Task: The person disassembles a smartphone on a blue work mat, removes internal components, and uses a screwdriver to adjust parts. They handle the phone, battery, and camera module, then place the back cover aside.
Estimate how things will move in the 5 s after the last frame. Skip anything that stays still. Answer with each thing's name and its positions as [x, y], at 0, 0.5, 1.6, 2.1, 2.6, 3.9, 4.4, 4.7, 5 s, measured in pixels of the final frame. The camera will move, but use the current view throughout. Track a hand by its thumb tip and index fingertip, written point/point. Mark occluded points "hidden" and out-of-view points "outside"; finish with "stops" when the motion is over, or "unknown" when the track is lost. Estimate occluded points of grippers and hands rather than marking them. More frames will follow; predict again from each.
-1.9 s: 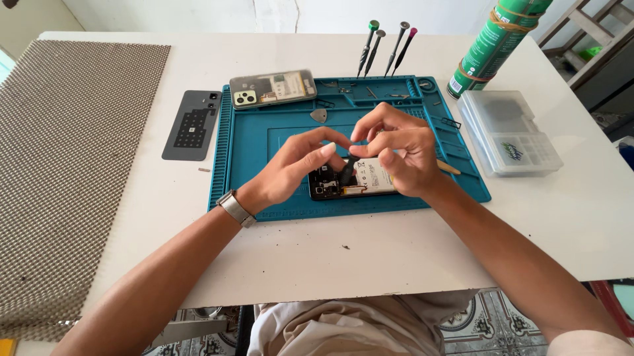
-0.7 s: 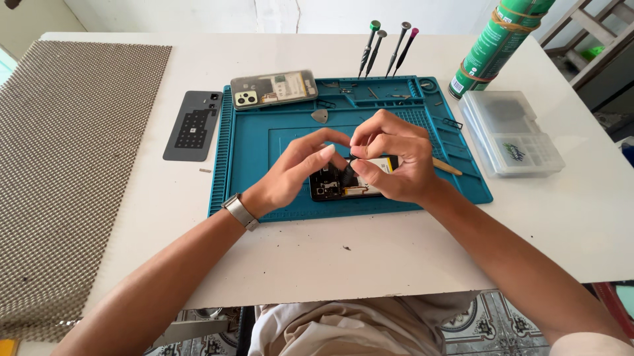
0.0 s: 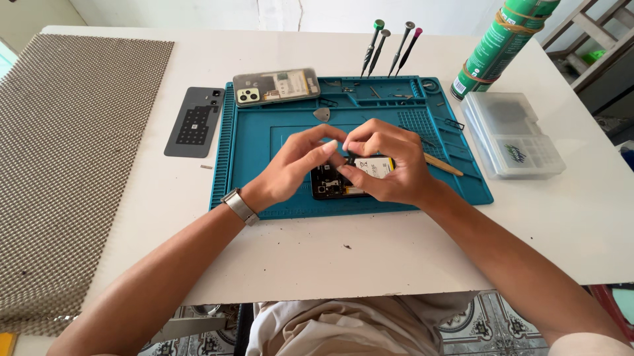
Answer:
black precision screwdriver: [350, 160] [358, 142] [336, 159] [340, 166] [336, 171] stops
left hand: [331, 141]/[340, 148] [335, 174]/[336, 164] [325, 132]/[333, 144] [314, 120]/[334, 137] [320, 135]/[343, 144] [323, 135]/[336, 146] [322, 134]/[339, 148] [318, 131]/[342, 143] [312, 123]/[337, 141]
right hand: [342, 169]/[360, 158] [355, 143]/[374, 118] [334, 170]/[342, 144] [337, 171]/[356, 164] [338, 176]/[349, 166] [337, 179]/[353, 170] [338, 177]/[349, 167] stops

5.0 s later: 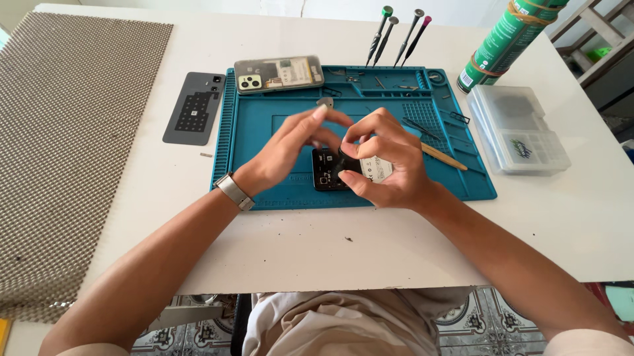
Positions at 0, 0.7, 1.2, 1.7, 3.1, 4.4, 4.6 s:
black precision screwdriver: [342, 163] [335, 156] [346, 147] [343, 155] [336, 157] [336, 153] [355, 138]
left hand: [319, 112]/[344, 131] [330, 125]/[326, 145] [334, 146]/[328, 151] [333, 138]/[332, 153] [310, 112]/[321, 134] [324, 130]/[328, 143] [324, 150]/[334, 151]
right hand: [343, 173]/[353, 159] [332, 169]/[341, 150] [345, 152]/[354, 140] [333, 163]/[358, 157] [331, 165]/[350, 156] [333, 169]/[339, 140] [350, 151]/[368, 120]

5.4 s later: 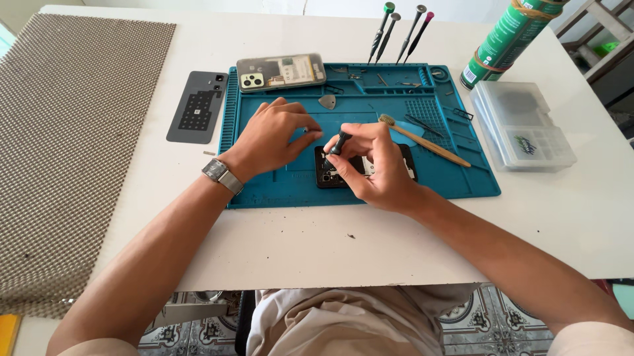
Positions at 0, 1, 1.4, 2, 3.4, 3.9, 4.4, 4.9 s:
black precision screwdriver: [336, 149] [335, 158] [338, 158] [336, 163] [334, 164] [339, 156] [355, 135] [346, 148]
left hand: [317, 138]/[316, 134] [314, 95]/[342, 127] [317, 101]/[320, 132] [325, 107]/[340, 128] [316, 94]/[337, 128] [325, 108]/[343, 135] [330, 145]/[326, 146] [298, 178]/[300, 169]
right hand: [334, 162]/[347, 131] [334, 165]/[342, 155] [337, 164]/[351, 161] [334, 171]/[343, 163] [331, 175]/[344, 168] [336, 164]/[352, 157] [354, 141]/[373, 127] [346, 150]/[363, 136]

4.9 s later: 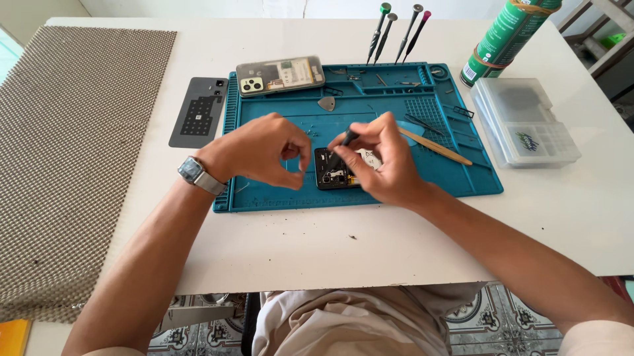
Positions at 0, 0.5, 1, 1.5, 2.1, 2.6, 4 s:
opened black smartphone with exposed battery: [365, 167] [365, 167] [365, 167] [365, 167] [365, 167] [352, 176] [349, 172]
black precision screwdriver: [341, 149] [347, 136] [367, 119] [410, 92] [370, 107] [378, 119] [388, 154]
left hand: [295, 181]/[297, 172] [319, 175]/[319, 157] [325, 157]/[325, 150] [296, 136]/[294, 131] [328, 198]/[322, 147] [309, 206]/[305, 156] [320, 187]/[322, 164]
right hand: [342, 152]/[357, 137] [351, 139]/[371, 120] [371, 116]/[396, 100] [405, 79]/[413, 62] [382, 120]/[361, 93] [380, 128]/[371, 113] [382, 197]/[402, 167]

